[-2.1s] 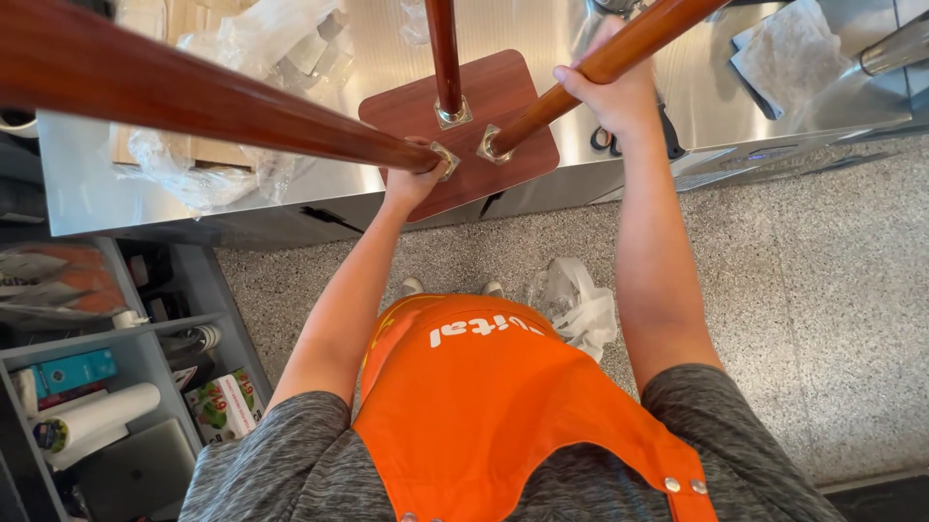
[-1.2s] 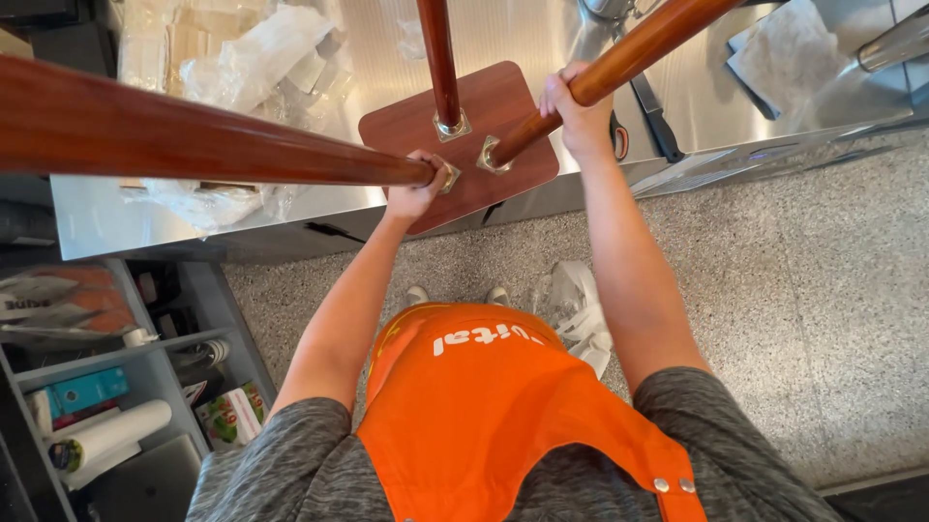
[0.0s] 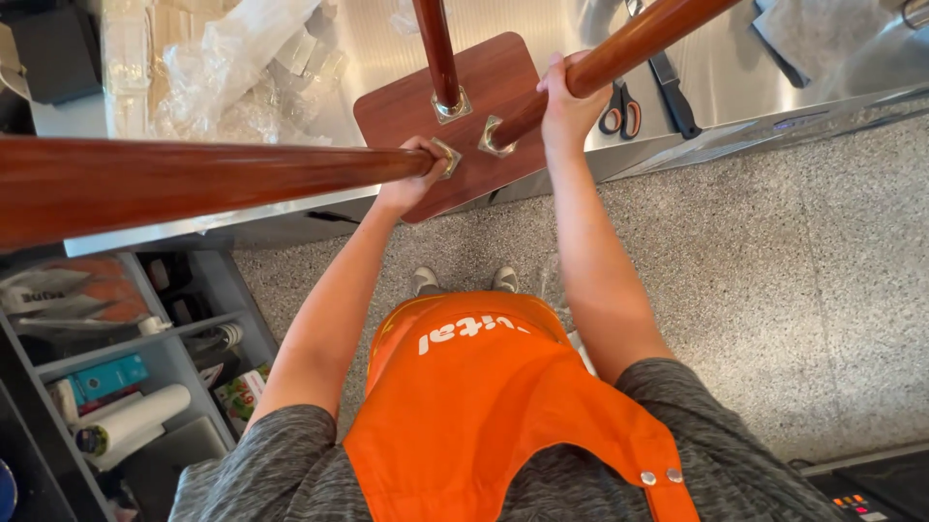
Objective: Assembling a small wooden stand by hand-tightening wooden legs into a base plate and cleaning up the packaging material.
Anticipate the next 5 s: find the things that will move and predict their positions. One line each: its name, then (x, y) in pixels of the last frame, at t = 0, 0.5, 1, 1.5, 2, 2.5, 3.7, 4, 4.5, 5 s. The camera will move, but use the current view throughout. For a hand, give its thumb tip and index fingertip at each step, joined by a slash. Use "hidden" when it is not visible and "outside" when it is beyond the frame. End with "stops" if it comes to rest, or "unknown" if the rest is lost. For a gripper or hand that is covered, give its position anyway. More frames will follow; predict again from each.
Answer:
three-legged wooden stand: (457, 129) (455, 130) (458, 134) (467, 151) (465, 159) (459, 119) (455, 126) (445, 133) (438, 126) (441, 112)
left hand: (447, 165)/(438, 160) (446, 169)/(439, 163) (451, 165)/(442, 159) (458, 172)/(448, 175) (489, 157)/(479, 146) (566, 107)/(557, 80) (592, 85)/(586, 48) (576, 90)/(571, 54) (561, 66)/(554, 26) (586, 74)/(580, 34)
right hand: (554, 58)/(559, 75) (534, 80)/(544, 92) (539, 78)/(550, 79) (577, 116)/(617, 80) (573, 140)/(565, 118) (600, 150)/(595, 141) (584, 167)/(583, 159) (576, 209)/(584, 193) (556, 161)/(557, 159) (554, 175)/(554, 161)

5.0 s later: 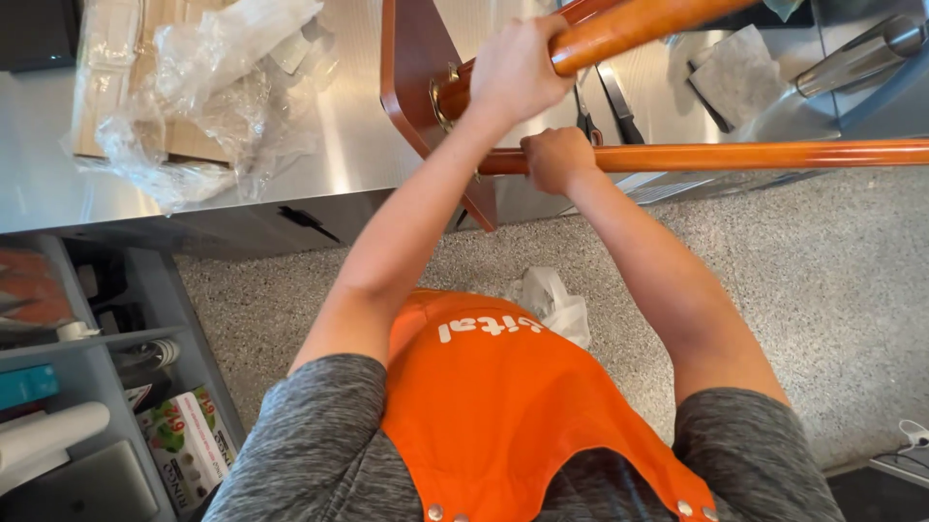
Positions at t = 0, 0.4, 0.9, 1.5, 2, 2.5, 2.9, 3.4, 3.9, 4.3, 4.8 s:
three-legged wooden stand: (438, 101) (459, 106) (487, 110) (497, 119) (468, 108) (439, 108) (454, 123) (540, 141) (594, 154) (591, 165) (587, 174)
left hand: (573, 70)/(570, 36) (601, 130)/(612, 88) (614, 214)/(641, 194) (625, 255)/(651, 238) (612, 198)/(631, 149) (591, 44)/(548, 13) (597, 83)/(589, 43) (692, 188)/(722, 150) (750, 210)/(759, 179) (737, 210)/(745, 181) (722, 218)/(750, 186)
right hand: (534, 173)/(534, 161) (534, 157)/(539, 121) (573, 138)/(586, 127) (586, 111)/(588, 87) (563, 147)/(560, 122) (569, 163)/(567, 152) (568, 192)/(572, 190) (581, 256)/(585, 246) (617, 259)/(625, 239) (608, 261)/(610, 261) (598, 274)/(596, 270)

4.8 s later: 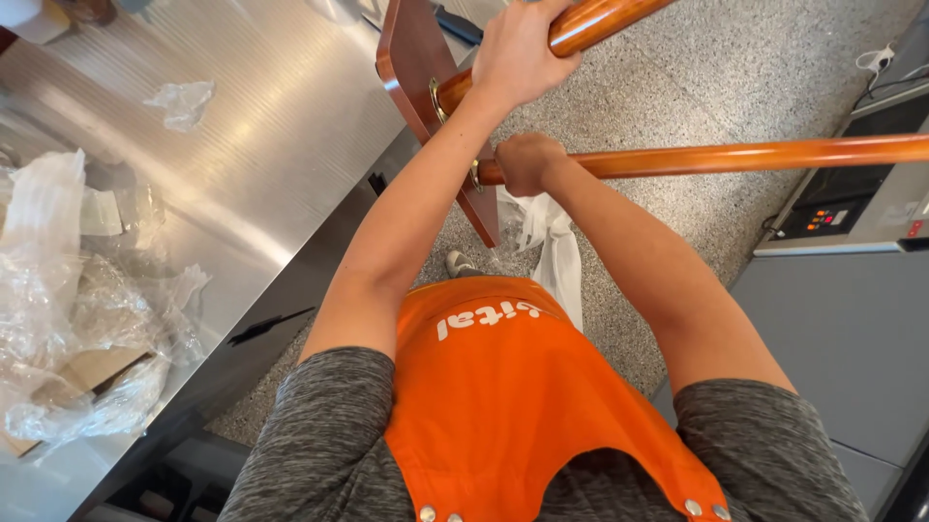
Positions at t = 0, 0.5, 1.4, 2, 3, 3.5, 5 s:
three-legged wooden stand: (436, 104) (518, 43) (671, 155) (733, 157) (654, 125) (659, 117) (660, 119)
left hand: (575, 50)/(575, 1) (626, 78)/(652, 22) (625, 39)/(625, 50) unknown
right hand: (519, 177)/(516, 173) (534, 140)/(528, 118) (717, 167)/(728, 139) (902, 186)/(854, 159) (768, 79)/(755, 99) (733, 70)/(767, 59) (727, 77)/(758, 65)

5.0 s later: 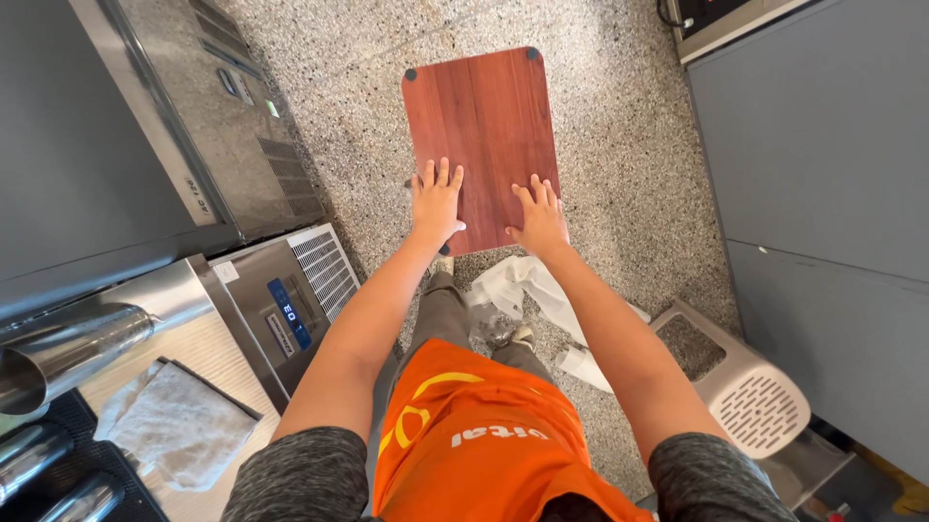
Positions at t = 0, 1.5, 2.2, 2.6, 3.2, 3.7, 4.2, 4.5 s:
three-legged wooden stand: (482, 148) (473, 51) stops
long white foam wrapping sheet: (525, 287) (525, 287) (525, 287) (525, 287) (525, 287) (525, 287) (525, 287) (526, 306)
small white foam sleeve: (584, 367) (584, 367) (584, 367) (584, 367) (584, 367) (606, 374) (629, 304) (580, 299)
left hand: (461, 230)/(458, 165) (454, 338)/(506, 260) (588, 499)/(556, 461) (531, 481)/(500, 446) (529, 362)/(517, 330) (489, 307)/(479, 274) (495, 315)/(479, 275) (519, 321)/(502, 297)
right hand: (508, 233)/(515, 185) (636, 288)/(577, 251) (594, 460)/(536, 451) (625, 447)/(627, 430) (620, 423)/(633, 406) (596, 389)/(603, 366) (628, 310)/(636, 299) (586, 306)/(593, 294)

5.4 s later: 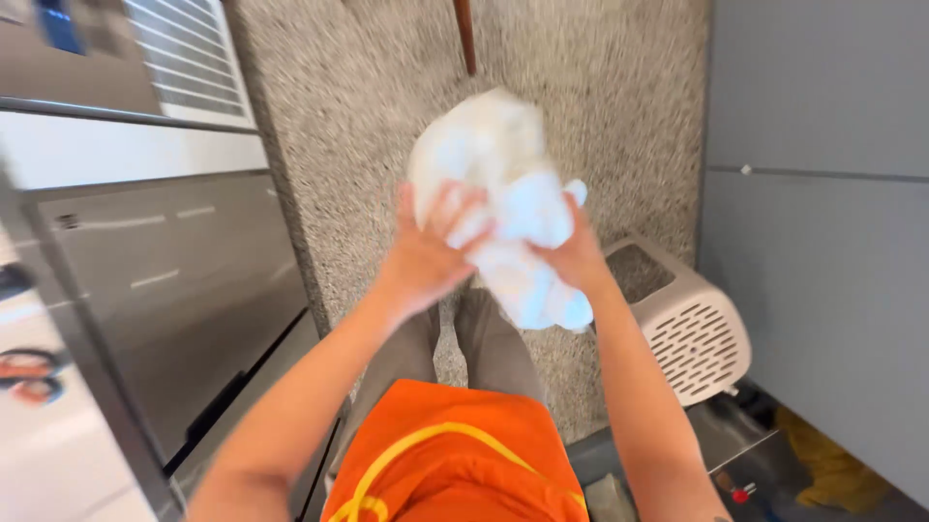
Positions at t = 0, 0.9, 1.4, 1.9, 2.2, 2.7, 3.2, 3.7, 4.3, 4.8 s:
long white foam wrapping sheet: (496, 196) outside outside outside outside outside outside outside (235, 487) (169, 271)
flat cardboard box with plastic wrap: outside outside outside outside outside outside outside outside (69, 391) (138, 66)
left hand: (470, 261)/(491, 222) outside outside outside outside outside outside outside outside (55, 421)/(40, 405)
right hand: (531, 239)/(565, 195) outside outside outside outside outside outside outside outside/(207, 489) (221, 269)/(237, 234)

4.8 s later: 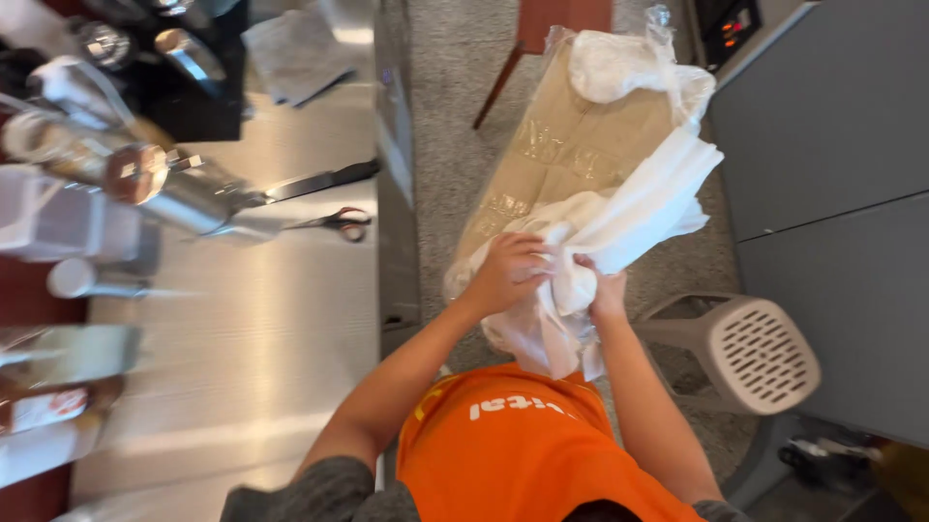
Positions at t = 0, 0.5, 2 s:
long white foam wrapping sheet: (588, 246) (714, 92) (668, 39)
flat cardboard box with plastic wrap: (588, 160) (711, 34) outside
left hand: (540, 281)/(541, 270) (702, 103)/(694, 48) (608, 41)/(580, 47)
right hand: (577, 260)/(586, 249) (690, 120)/(693, 115) (692, 25)/(685, 21)

